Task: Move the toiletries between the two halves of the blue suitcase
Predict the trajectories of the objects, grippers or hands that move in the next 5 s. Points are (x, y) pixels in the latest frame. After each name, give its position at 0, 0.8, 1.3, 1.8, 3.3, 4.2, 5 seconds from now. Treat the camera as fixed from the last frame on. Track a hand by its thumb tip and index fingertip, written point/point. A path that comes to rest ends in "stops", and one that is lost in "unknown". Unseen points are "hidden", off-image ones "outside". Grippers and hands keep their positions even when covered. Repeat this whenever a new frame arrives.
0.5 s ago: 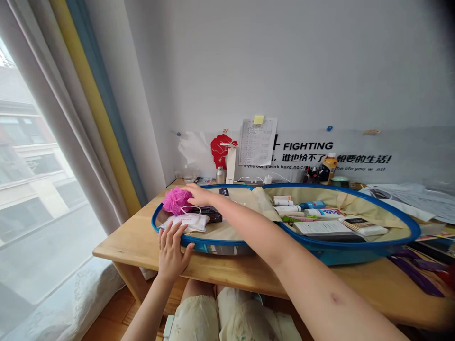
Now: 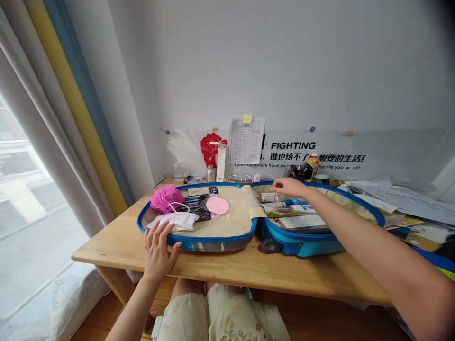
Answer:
lime green flat packet: hidden (283, 209) (275, 184) (209, 218) (209, 223) stops
pink and green slim packet: hidden hidden hidden hidden (292, 211) (256, 190) (215, 224)
right hand: (270, 189)/(275, 191) (280, 218)/(282, 214) (271, 182)/(271, 188) (210, 221)/(211, 217) (291, 221)/(292, 217) (265, 188)/(265, 192) (231, 194)/(234, 197)

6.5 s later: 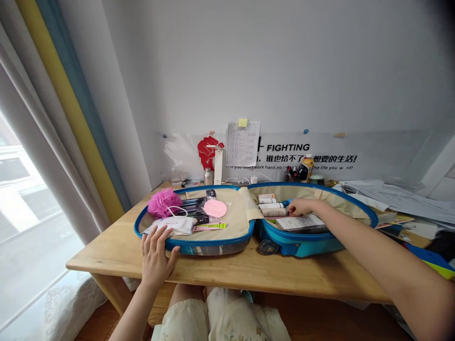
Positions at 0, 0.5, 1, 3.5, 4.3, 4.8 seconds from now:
long pink and green packet: (286, 214) (273, 182) (208, 213) (206, 229) stops
long white box: (300, 223) (300, 223) (300, 223) (296, 222) (215, 178) (188, 192)
right hand: (284, 215)/(288, 215) (286, 172)/(286, 177) (218, 203)/(219, 203) (312, 220)/(299, 213) (229, 185)/(225, 173) (197, 193)/(197, 187)

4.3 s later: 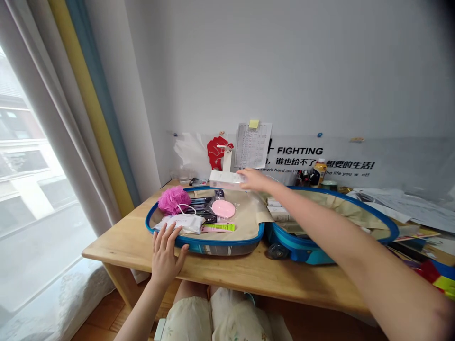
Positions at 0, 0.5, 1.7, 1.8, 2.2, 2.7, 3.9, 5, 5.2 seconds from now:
long white box: (227, 179) (199, 191) (203, 193) stops
black bottle: hidden (322, 236) (314, 213) (313, 211) (240, 211) (208, 202) stops
cream cylindrical bottle: (279, 214) (279, 214) (279, 214) (279, 214) (279, 214) (279, 214) (279, 214) (283, 211) (285, 196)
right hand: (239, 187)/(235, 174) (206, 192)/(205, 186) unknown

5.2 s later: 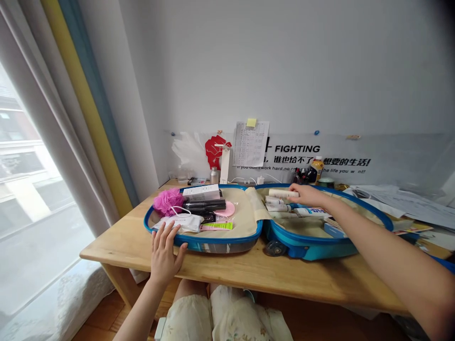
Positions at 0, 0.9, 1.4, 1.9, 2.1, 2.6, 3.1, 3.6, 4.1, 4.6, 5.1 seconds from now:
cream cylindrical bottle: (283, 193) (204, 213) stops
white squeeze tube: (278, 207) (278, 207) (278, 207) (278, 207) (278, 207) (276, 208) (272, 190) (217, 217) stops
small white bottle: (274, 200) (274, 200) (274, 200) (274, 200) (274, 200) (274, 200) (274, 200) (274, 200) (272, 200) (270, 201) (261, 182)
right hand: (285, 197)/(287, 194) (211, 218)/(211, 209) (211, 211)/(207, 210) (246, 177)/(246, 179) (269, 191)/(271, 190) (278, 208)/(279, 205) (273, 199)/(273, 196) (225, 222)/(225, 218) (233, 201)/(233, 199) (268, 203)/(269, 199) (260, 188)/(258, 184)

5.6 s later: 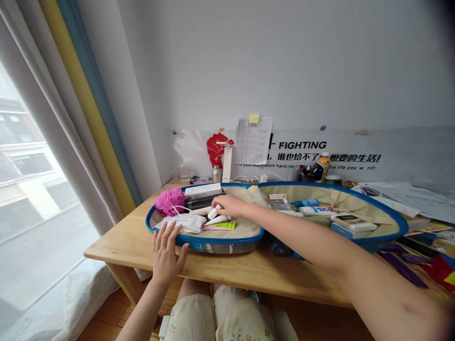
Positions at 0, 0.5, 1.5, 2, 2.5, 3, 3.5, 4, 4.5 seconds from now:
small pale pink-white tube: (277, 197) (277, 197) (273, 195) (230, 197) (225, 206) stops
clear tube with white cap: hidden hidden hidden hidden hidden (280, 204) (275, 202) (275, 200) (236, 192)
right hand: (217, 212)/(213, 209) (230, 196)/(227, 195) (270, 192)/(271, 188) (235, 198)/(231, 196) (224, 203)/(225, 199) (252, 182)/(253, 179) (271, 204)/(271, 200) (272, 201)/(273, 198) (242, 193)/(237, 190)

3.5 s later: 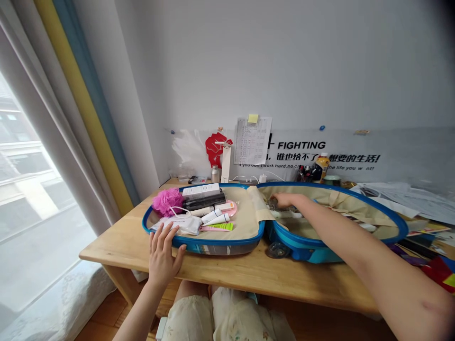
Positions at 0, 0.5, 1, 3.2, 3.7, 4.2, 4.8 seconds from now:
clear tube with white cap: (274, 203) (274, 200) (234, 193) (205, 232) stops
clear bottle with label: hidden hidden hidden (272, 205) (271, 178) (217, 230) (223, 230)
right hand: (270, 204)/(270, 200) (272, 201)/(272, 198) (240, 194)/(236, 190) (269, 206)/(270, 203) (270, 188)/(268, 179) (224, 239)/(216, 225) (256, 193)/(254, 192)

